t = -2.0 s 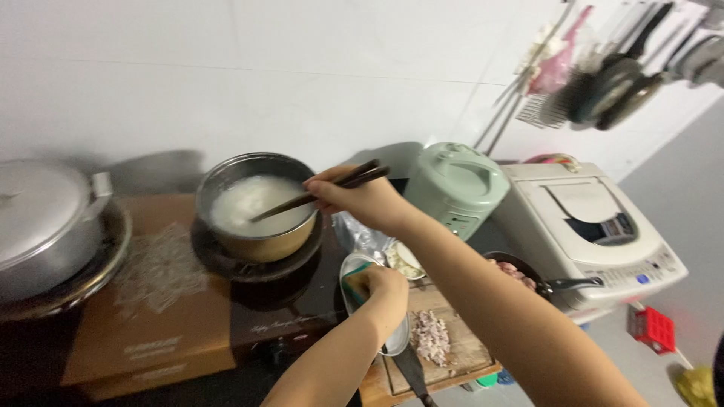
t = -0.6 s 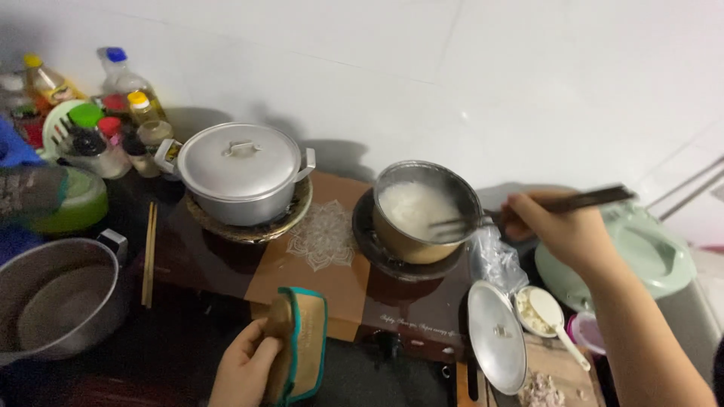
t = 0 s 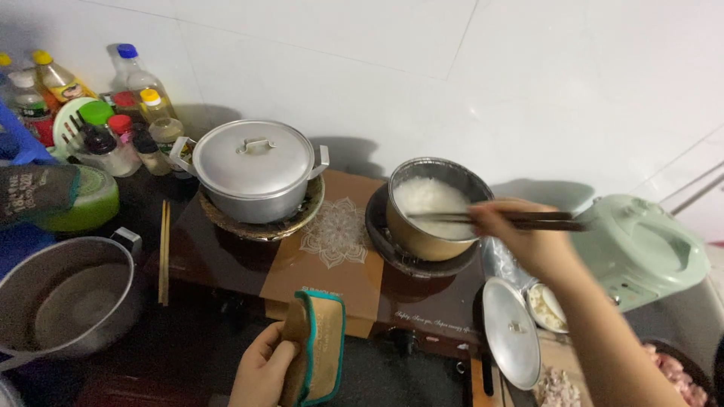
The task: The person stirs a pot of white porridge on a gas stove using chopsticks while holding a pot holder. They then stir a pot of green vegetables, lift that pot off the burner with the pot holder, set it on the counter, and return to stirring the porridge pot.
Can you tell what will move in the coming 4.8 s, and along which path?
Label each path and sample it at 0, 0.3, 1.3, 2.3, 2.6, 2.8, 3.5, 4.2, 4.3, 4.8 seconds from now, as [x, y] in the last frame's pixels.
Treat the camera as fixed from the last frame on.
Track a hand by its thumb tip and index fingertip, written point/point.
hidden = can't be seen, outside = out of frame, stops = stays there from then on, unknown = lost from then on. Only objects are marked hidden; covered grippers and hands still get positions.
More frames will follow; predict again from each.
dark wooden chopsticks: [496, 219] [552, 208] [548, 204] [504, 201] [562, 187] [512, 191] [491, 204] [485, 200] [494, 199] [539, 179]
brown pot holder with teal trim: [315, 346] [314, 350] [339, 356] [359, 349] [366, 350] [368, 350] [372, 349] [367, 351] [366, 353] [353, 359]
left hand: [293, 339]/[301, 328] [290, 344]/[302, 331] [317, 352]/[325, 338] [340, 342]/[348, 331] [348, 339]/[354, 332] [349, 343]/[357, 333] [351, 341]/[358, 330] [347, 345]/[355, 333] [344, 349]/[354, 340] [329, 354]/[339, 341]
right hand: [491, 214]/[485, 213] [530, 193]/[524, 205] [523, 192]/[514, 194] [500, 191]/[491, 197] [539, 172]/[534, 186] [496, 182]/[489, 190] [483, 196]/[478, 199] [474, 194]/[476, 197] [481, 191]/[478, 200] [515, 177]/[517, 194]

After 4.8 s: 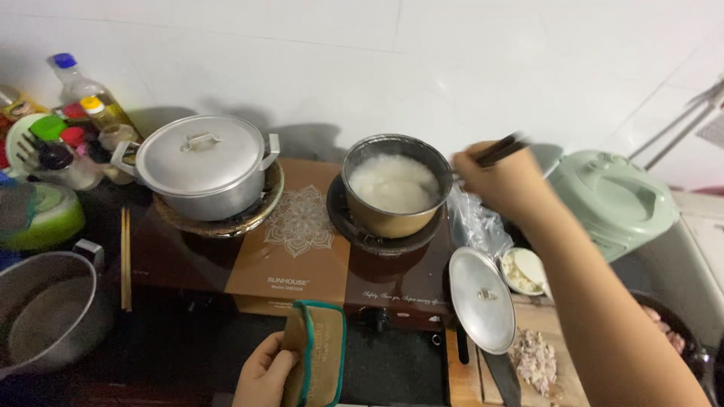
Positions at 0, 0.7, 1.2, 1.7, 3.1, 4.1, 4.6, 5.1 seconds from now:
dark wooden chopsticks: [475, 164] [453, 185] [445, 194] [426, 196] [463, 178] [436, 178] [424, 183] [467, 165]
right hand: [453, 164]/[457, 180] [432, 181]/[434, 192] [425, 188]/[426, 198] [413, 190]/[413, 195] [442, 172]/[442, 183] [416, 173]/[417, 182] [414, 174]/[414, 178] [448, 159]/[454, 183]

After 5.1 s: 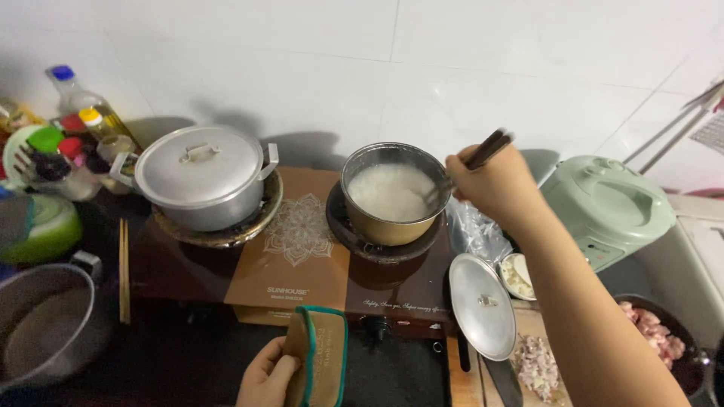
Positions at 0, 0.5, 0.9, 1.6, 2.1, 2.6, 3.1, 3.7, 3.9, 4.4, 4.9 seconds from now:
dark wooden chopsticks: [466, 166] [456, 163] [450, 161] [436, 148] [448, 152] [451, 149] [458, 161] [432, 177] [434, 169] [451, 178] [504, 223]
brown pot holder with teal trim: [317, 355] [311, 357] [311, 355] [304, 354] [304, 355] [306, 358] [301, 361] [292, 362] [293, 362] [292, 363] [287, 367]
left hand: [293, 356]/[301, 342] [288, 355]/[299, 341] [288, 355]/[298, 342] [280, 356]/[291, 341] [281, 353]/[290, 343] [282, 360]/[293, 346] [277, 362]/[288, 349] [268, 366]/[279, 349] [268, 367]/[278, 351] [267, 367]/[278, 353] [261, 364]/[272, 352]
right hand: [446, 160]/[452, 184] [432, 159]/[436, 178] [423, 158]/[430, 176] [417, 138]/[419, 152] [429, 144]/[431, 160] [429, 146]/[434, 163] [434, 159]/[439, 178] [412, 172]/[415, 183] [414, 166]/[426, 190] [439, 167]/[438, 172] [518, 210]/[504, 214]

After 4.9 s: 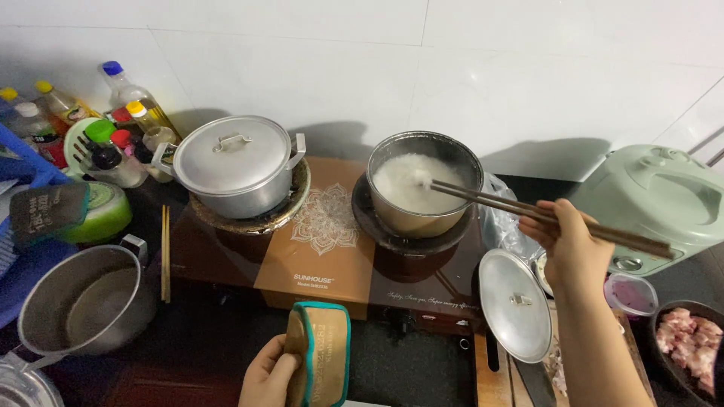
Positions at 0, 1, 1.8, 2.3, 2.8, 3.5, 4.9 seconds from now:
dark wooden chopsticks: [545, 216] [517, 131] [470, 155] [467, 143] [475, 144] stops
right hand: [562, 202]/[545, 207] [495, 128]/[498, 146] [454, 147]/[473, 164] [442, 141]/[444, 159] [458, 141]/[474, 170] [450, 153]/[461, 176] [460, 141]/[476, 163]

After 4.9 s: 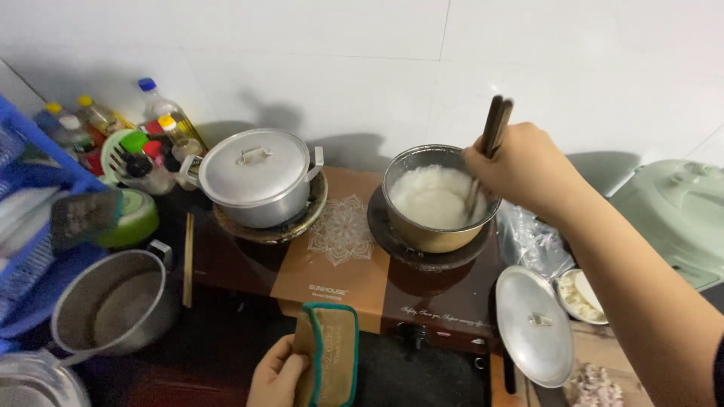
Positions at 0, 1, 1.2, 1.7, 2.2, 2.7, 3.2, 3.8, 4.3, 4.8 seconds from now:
dark wooden chopsticks: [485, 158] [506, 99] [479, 128] [459, 161] [483, 167] [496, 152] [493, 147] [486, 165] [470, 163] [464, 159]
right hand: [471, 154]/[489, 175] [476, 114]/[484, 125] [453, 138]/[455, 152] [446, 157]/[448, 159] [457, 172]/[475, 193] [468, 152]/[473, 172] [458, 156]/[472, 176] [462, 162]/[476, 180] [446, 164]/[450, 178] [438, 163]/[451, 187]

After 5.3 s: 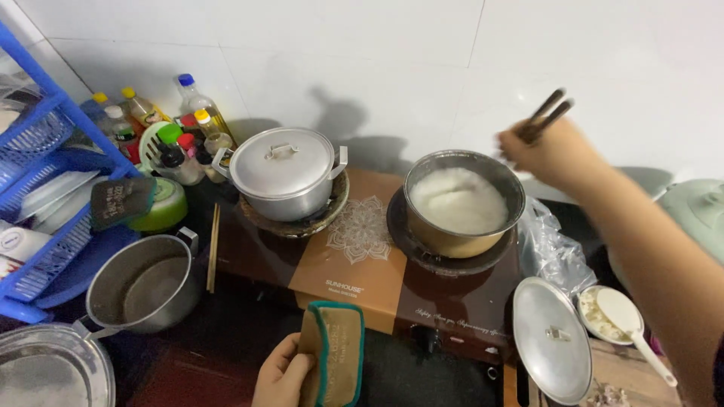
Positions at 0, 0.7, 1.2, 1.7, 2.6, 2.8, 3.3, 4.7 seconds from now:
dark wooden chopsticks: [527, 133] [499, 171] [492, 169] [488, 178] [481, 167] [538, 161] [503, 178] [538, 97]
right hand: [493, 142]/[493, 151] [479, 160]/[482, 180] [468, 177]/[470, 194] [471, 168]/[479, 188] [463, 163]/[463, 175] [520, 149]/[524, 168] [472, 180]/[478, 194] [521, 80]/[523, 96]

